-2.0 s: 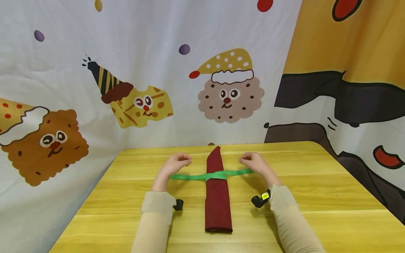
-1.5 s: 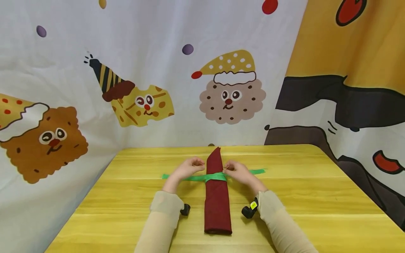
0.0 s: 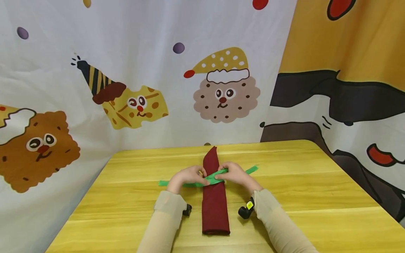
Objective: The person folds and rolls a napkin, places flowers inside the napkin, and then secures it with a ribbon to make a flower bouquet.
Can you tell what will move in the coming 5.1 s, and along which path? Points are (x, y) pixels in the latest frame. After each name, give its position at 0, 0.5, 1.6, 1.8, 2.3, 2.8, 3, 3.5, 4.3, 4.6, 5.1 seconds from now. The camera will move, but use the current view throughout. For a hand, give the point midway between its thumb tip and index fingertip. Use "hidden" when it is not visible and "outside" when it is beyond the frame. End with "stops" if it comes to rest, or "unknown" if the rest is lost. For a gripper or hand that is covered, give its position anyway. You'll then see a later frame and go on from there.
right hand: (218, 176) (220, 173) (221, 170) (224, 169) (222, 173) (214, 179) (212, 179) (211, 180) (216, 179) (212, 181) (211, 180)

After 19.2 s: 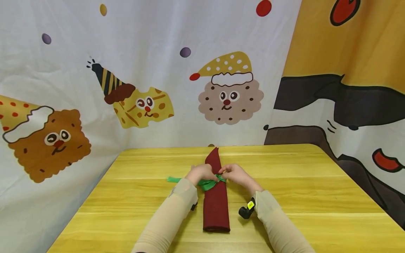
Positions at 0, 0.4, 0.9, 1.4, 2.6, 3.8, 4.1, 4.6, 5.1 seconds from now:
left hand: (215, 180) (214, 180) (213, 180) (210, 183) (202, 179) (191, 179) (187, 179) (179, 179) (169, 179)
right hand: (222, 176) (220, 178) (221, 176) (223, 174) (236, 169) (254, 170) (256, 170) stops

